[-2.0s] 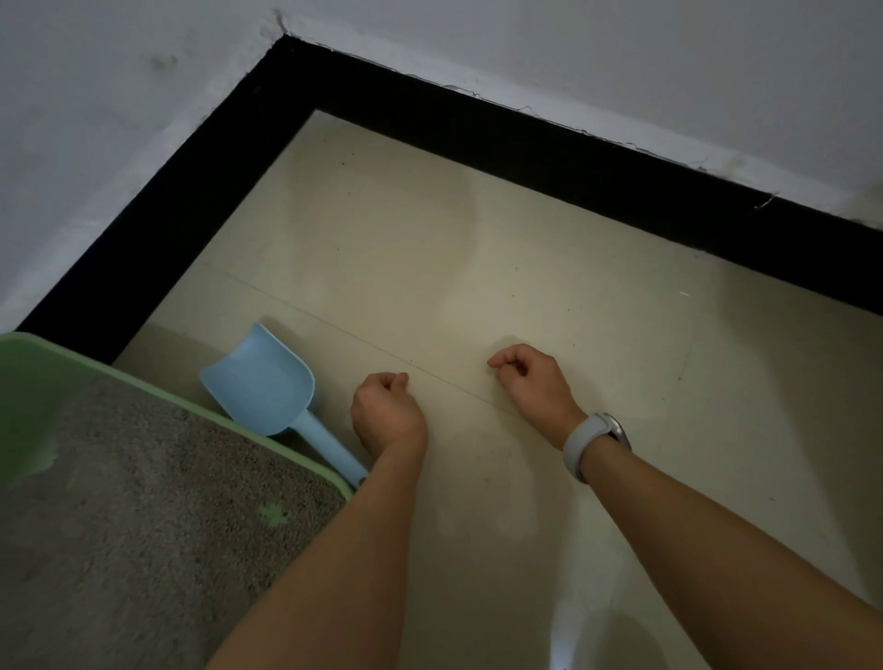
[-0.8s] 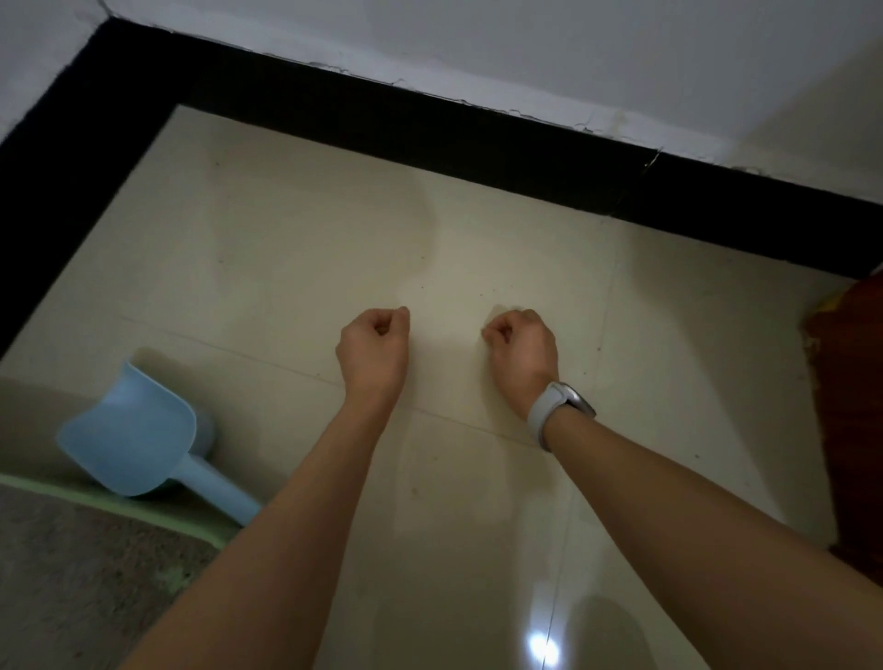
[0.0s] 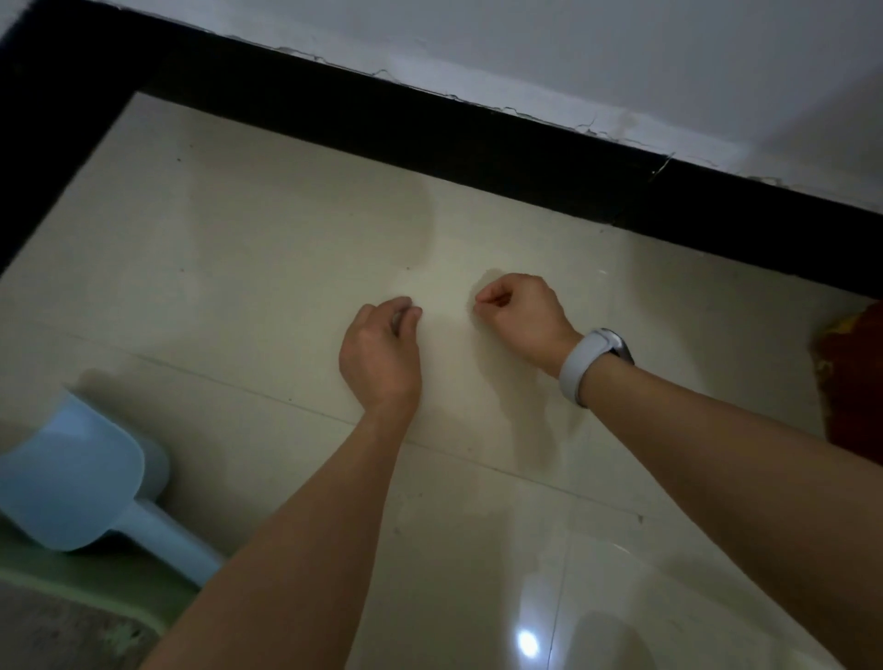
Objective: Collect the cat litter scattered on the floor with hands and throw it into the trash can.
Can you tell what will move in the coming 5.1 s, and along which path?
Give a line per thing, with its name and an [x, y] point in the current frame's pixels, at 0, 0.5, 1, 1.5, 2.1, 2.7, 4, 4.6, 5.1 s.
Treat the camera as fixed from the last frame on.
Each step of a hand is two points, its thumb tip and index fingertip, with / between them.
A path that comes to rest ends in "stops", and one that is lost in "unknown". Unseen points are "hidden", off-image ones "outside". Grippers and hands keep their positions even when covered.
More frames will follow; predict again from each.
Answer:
small bunch of gray cat litter granules: [399, 319] [401, 322] [404, 317] [432, 344] [478, 388] hidden hidden [589, 553] hidden
small bunch of gray cat litter granules: [479, 303] [481, 294] [509, 291] [572, 328] [669, 383] hidden hidden [771, 616] hidden
left hand: [408, 303]/[403, 296] [413, 305]/[403, 298] [410, 298]/[411, 301] [402, 298]/[400, 301] [480, 350]/[490, 364] [533, 384]/[550, 412] [599, 457]/[611, 488] [593, 518]/[624, 542] [557, 460]/[560, 511]
right hand: [479, 299]/[474, 298] [492, 296]/[476, 296] [516, 283]/[505, 284] [527, 298]/[517, 289] [655, 374]/[656, 360] [604, 361]/[598, 366] [715, 490]/[702, 487] [761, 583]/[779, 589] [766, 556]/[743, 542]

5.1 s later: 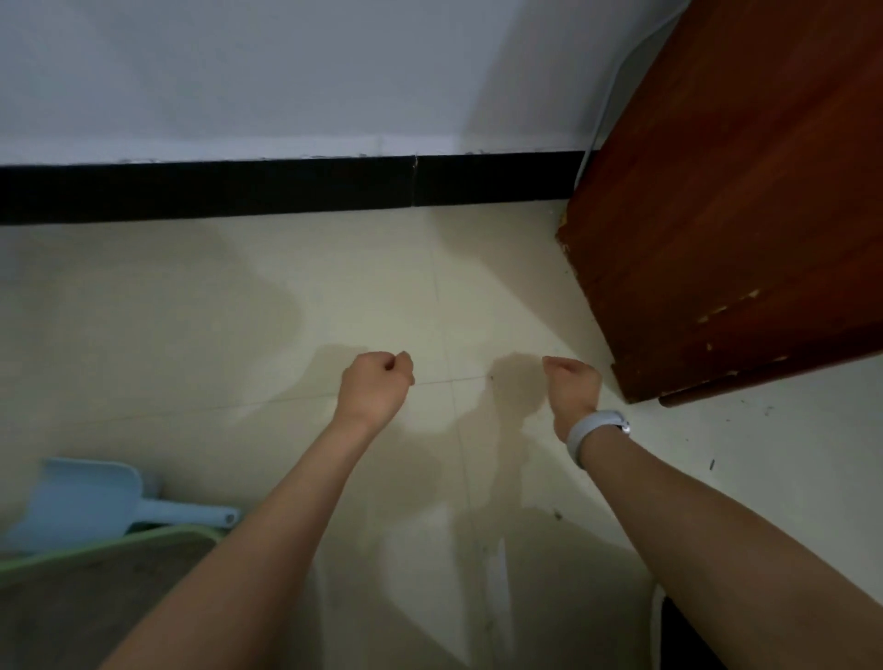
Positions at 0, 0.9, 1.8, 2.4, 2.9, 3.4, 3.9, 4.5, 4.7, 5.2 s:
left hand: [398, 348]/[413, 376] [474, 394]/[487, 420] [499, 401]/[504, 424] [481, 403]/[494, 429] [459, 404]/[474, 429] [371, 345]/[393, 370] outside [35, 367]/[49, 378] [79, 372]/[88, 377] [83, 364]/[93, 364]
right hand: [547, 361]/[541, 362] [565, 422]/[562, 415] [593, 408]/[581, 408] [576, 384]/[571, 389] [591, 354]/[600, 358] [495, 313]/[485, 314] [38, 89]/outside [82, 281]/[85, 275] [82, 288]/[82, 291] [74, 281]/[75, 281]

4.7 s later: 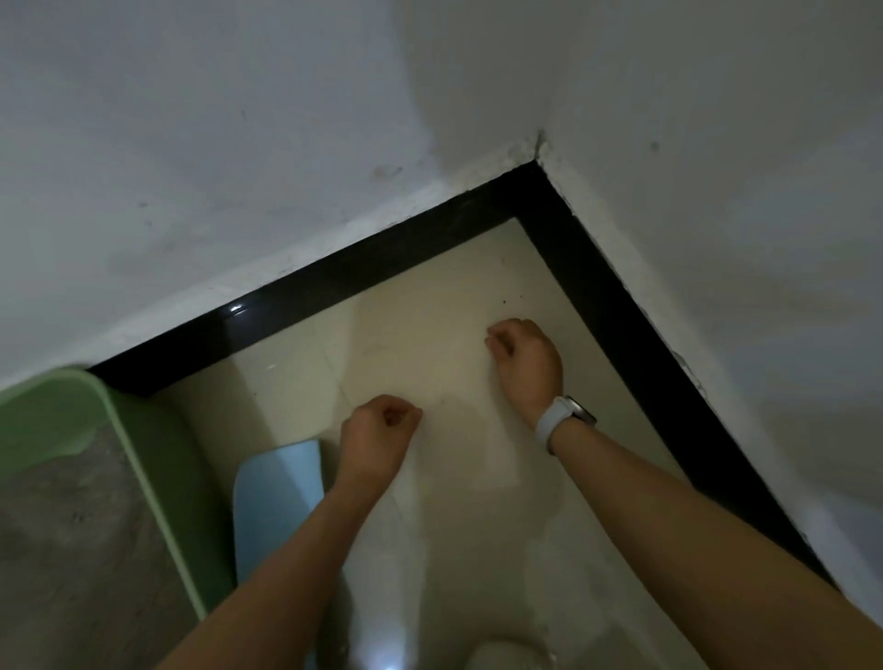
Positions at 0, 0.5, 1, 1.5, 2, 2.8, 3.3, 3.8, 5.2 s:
left hand: [412, 407]/[411, 409] [422, 402]/[425, 405] [418, 398]/[421, 403] [418, 398]/[422, 405] [262, 381]/[254, 386] [254, 390]/[238, 395] [264, 390]/[247, 389] [255, 388]/[265, 392] [471, 252]/[461, 245]
right hand: [495, 339]/[491, 334] [499, 331]/[499, 322] [508, 333]/[497, 336] [501, 345]/[498, 354] [443, 311]/[435, 323] [337, 338]/[337, 342] [337, 340]/[336, 339] [348, 316]/[346, 331] [527, 283]/[527, 292]

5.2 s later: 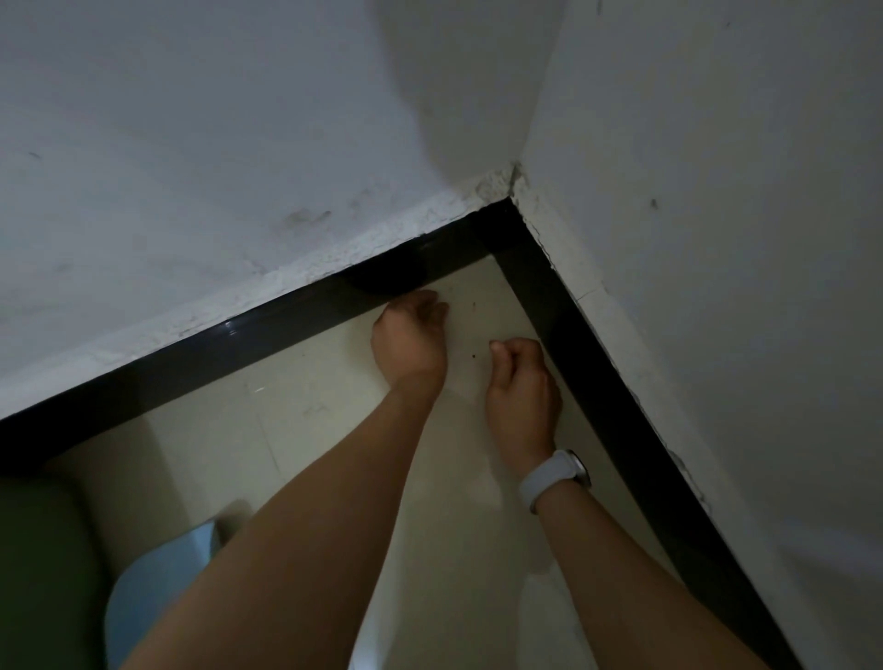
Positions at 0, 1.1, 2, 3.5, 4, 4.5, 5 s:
left hand: [437, 297]/[428, 286] [440, 305]/[432, 288] [346, 442]/[347, 450] unknown
right hand: [500, 340]/[502, 347] [491, 351]/[492, 360] [447, 412]/[447, 423] unknown

